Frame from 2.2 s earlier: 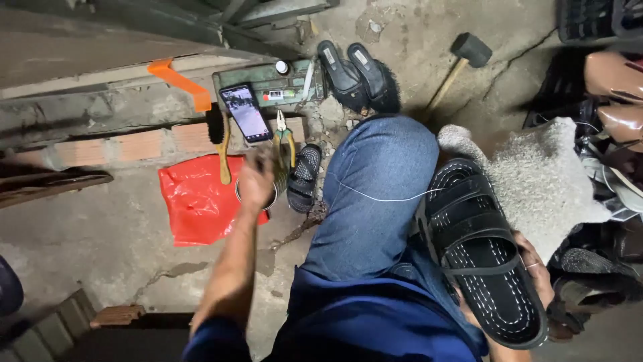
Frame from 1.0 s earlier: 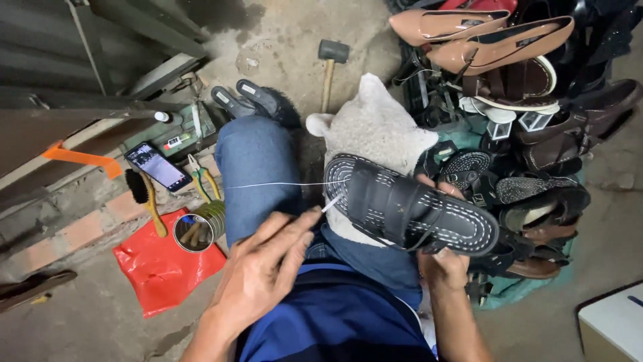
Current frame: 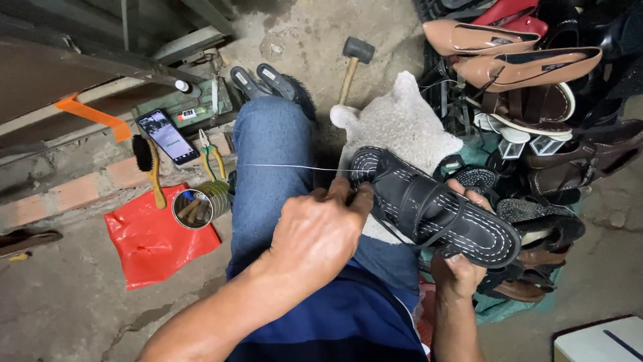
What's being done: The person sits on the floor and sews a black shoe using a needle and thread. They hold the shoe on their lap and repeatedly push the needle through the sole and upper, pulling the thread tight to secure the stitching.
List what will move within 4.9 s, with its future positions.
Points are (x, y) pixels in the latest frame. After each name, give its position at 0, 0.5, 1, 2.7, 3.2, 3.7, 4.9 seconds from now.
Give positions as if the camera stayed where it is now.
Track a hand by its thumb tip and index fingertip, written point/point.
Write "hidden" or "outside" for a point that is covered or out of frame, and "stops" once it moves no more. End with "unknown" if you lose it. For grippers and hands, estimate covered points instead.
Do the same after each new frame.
black sandal with white stitching: (430, 206) (422, 212) (355, 225) (234, 222) (108, 299) (188, 291) (317, 219)
white thread: (299, 167) (299, 167) (299, 167) (299, 167) (299, 167) (299, 167) (337, 186)
left hand: (342, 213)/(362, 183) (347, 213)/(364, 187) (343, 189)/(339, 180) (307, 192)/(308, 188) (285, 193)/(304, 172) (314, 199)/(302, 190) (306, 186)/(310, 159)
right hand: (450, 253)/(471, 194) (443, 263)/(467, 201) (388, 270)/(415, 214) unknown

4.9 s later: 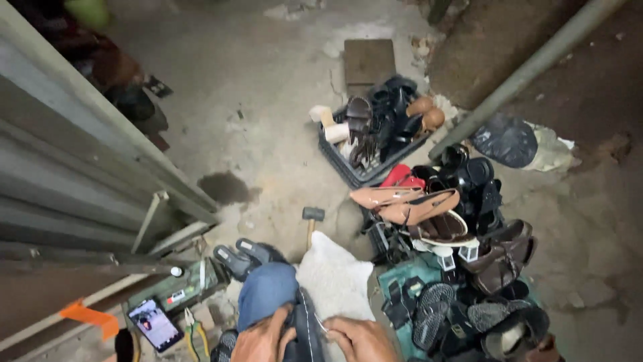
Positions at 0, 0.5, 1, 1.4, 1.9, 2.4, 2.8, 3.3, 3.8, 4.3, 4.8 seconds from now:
black sandal with white stitching: (304, 330) (291, 338) (291, 338) (296, 357) (316, 355) (316, 355) (315, 340) (321, 342) (334, 336) (317, 341) (331, 351)
wooden-handled sewing awl: hidden (263, 342) outside (272, 345) (280, 351) (277, 354) (286, 361) (282, 340) (311, 326) (273, 345) outside
white thread: (320, 324) (304, 327) (287, 331) (290, 329) (273, 322) (271, 322) (269, 334) (272, 336) (256, 335) (289, 332) (278, 349)
left hand: (293, 330)/(292, 305) (258, 355)/(229, 357) (261, 347)/(257, 358) (281, 340)/(280, 352) (289, 345)/outside (285, 344)/(287, 349) (301, 355)/(309, 353) (295, 336)/(291, 305) (302, 339)/(318, 321) (287, 340)/(285, 339) outside
right hand: (329, 331)/(324, 331) (334, 318)/(323, 309) (363, 358)/(361, 360) outside/(315, 338) (411, 343)/(414, 308) unknown

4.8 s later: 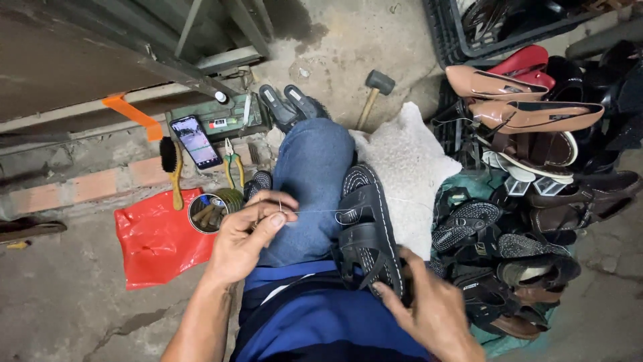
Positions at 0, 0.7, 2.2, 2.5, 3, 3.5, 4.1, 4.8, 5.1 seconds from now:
black sandal with white stitching: (369, 231) (346, 234) (365, 222) (412, 216) (417, 223) (417, 222) (419, 223) (357, 228) (347, 228)
wooden-handled sewing awl: (267, 216) (293, 195) (242, 175) (342, 212) (353, 216) (359, 216) (363, 208) (332, 201) (319, 198)
white thread: (316, 211) (333, 208) (314, 203) stops
left hand: (284, 219)/(298, 220) (298, 197)/(305, 216) (241, 198)/(242, 177) (316, 243)/(329, 222) (352, 238)/(369, 210) (355, 232)/(372, 205) (364, 222)/(375, 208) (334, 197)/(337, 192) (334, 197)/(340, 195)
right hand: (380, 285)/(403, 246) (444, 221)/(435, 224) (372, 280)/(390, 238) (420, 266)/(450, 223) (424, 272)/(456, 229) (426, 272)/(460, 228) (422, 283)/(438, 257) (347, 273)/(383, 211) (356, 270)/(384, 217)

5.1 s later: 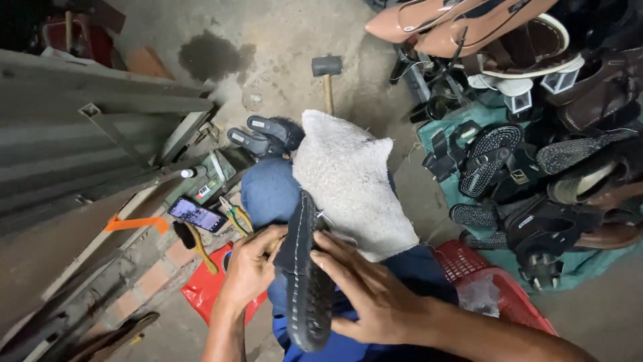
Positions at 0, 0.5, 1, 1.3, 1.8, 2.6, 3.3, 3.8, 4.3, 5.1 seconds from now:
black sandal with white stitching: (306, 269) (314, 275) (306, 270) (316, 264) (318, 263) (306, 266) (315, 256) (320, 251) (320, 244) (325, 239)
wooden-handled sewing awl: (273, 249) (281, 257) (269, 251) (284, 248) (271, 251) (254, 264) (282, 255) (288, 245) (261, 259) (264, 248)
white thread: (320, 216) (320, 216) (320, 215) (337, 219) (331, 225) (332, 216) (362, 213) (346, 202) (332, 208) (335, 203)
left hand: (287, 240)/(295, 233) (290, 243)/(295, 240) (284, 236)/(292, 235) (292, 238)/(291, 236) (295, 250)/(266, 249) (270, 261)/(268, 247) (279, 253)/(278, 258) (286, 239)/(291, 231) (275, 253)/(281, 258) (281, 241)/(285, 235)
right hand: (324, 312)/(320, 256) (337, 230)/(336, 213) (327, 228)/(311, 220) (341, 237)/(319, 214) (337, 234)/(320, 212) outside/(343, 305) (339, 309)/(334, 246) (348, 295)/(340, 233) (347, 275)/(333, 226) (356, 271)/(338, 220)

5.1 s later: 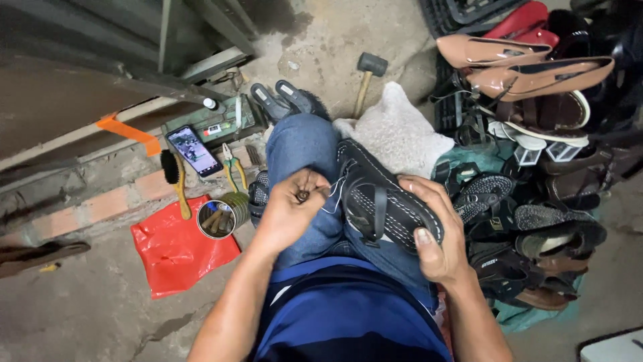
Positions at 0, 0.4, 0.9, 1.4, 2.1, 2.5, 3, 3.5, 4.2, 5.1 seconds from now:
black sandal with white stitching: (385, 199) (387, 201) (393, 199) (388, 206) (377, 213) (327, 215) (327, 215) (327, 215) (324, 213) (420, 192)
wooden-handled sewing awl: (304, 194) (323, 193) (319, 192) (320, 201) (320, 205) (241, 227) (221, 202) (237, 214) (226, 205) (357, 207)
white thread: (336, 193) (337, 189) (329, 199) (332, 195) (336, 189) (281, 196) (279, 198) (285, 205) (289, 187) (324, 194)
left hand: (323, 193)/(329, 188) (333, 189)/(321, 208) (342, 182)/(330, 205) (332, 197)/(328, 210) (331, 207)/(330, 209) (247, 205)/(256, 219) (243, 189)/(245, 205) (257, 198)/(258, 215) (245, 204)/(239, 194) (364, 225)/(369, 200)
right hand: (418, 232)/(405, 185) (415, 237)/(404, 186) (419, 237)/(410, 187) (410, 243)/(402, 192) (397, 253)/(391, 199) (396, 258)/(390, 204) (480, 210)/(485, 201) (362, 213)/(364, 214) (327, 270)/(330, 217) (448, 224)/(456, 175)

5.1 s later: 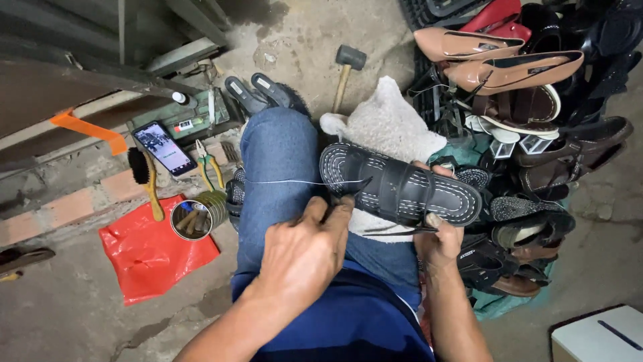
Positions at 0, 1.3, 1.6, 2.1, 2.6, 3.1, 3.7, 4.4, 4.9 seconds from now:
black sandal with white stitching: (398, 187) (406, 207) (403, 209) (353, 207) (344, 222) (324, 221) (320, 216) (310, 220) (304, 223)
wooden-handled sewing awl: (335, 204) (324, 195) (323, 192) (291, 187) (300, 191) hidden hidden hidden (231, 219)
white thread: (296, 182) (296, 182) (296, 182) (296, 182) (310, 189) (316, 182) (333, 173) (323, 189) (263, 193)
left hand: (342, 223)/(347, 196) (331, 205)/(346, 189) (339, 193)/(351, 179) (298, 194)/(305, 181) (297, 199)/(312, 171) (281, 203)/(323, 154) (305, 196)/(315, 152) (293, 207)/(268, 173) (265, 226)/(226, 177)
right hand: (427, 218)/(434, 169) (404, 245)/(424, 194) (390, 258)/(406, 203) (345, 275)/(354, 203) (447, 166)/(458, 160) (377, 215)/(371, 220) (352, 192)/(340, 170) (346, 197)/(344, 166) (362, 232)/(352, 228)

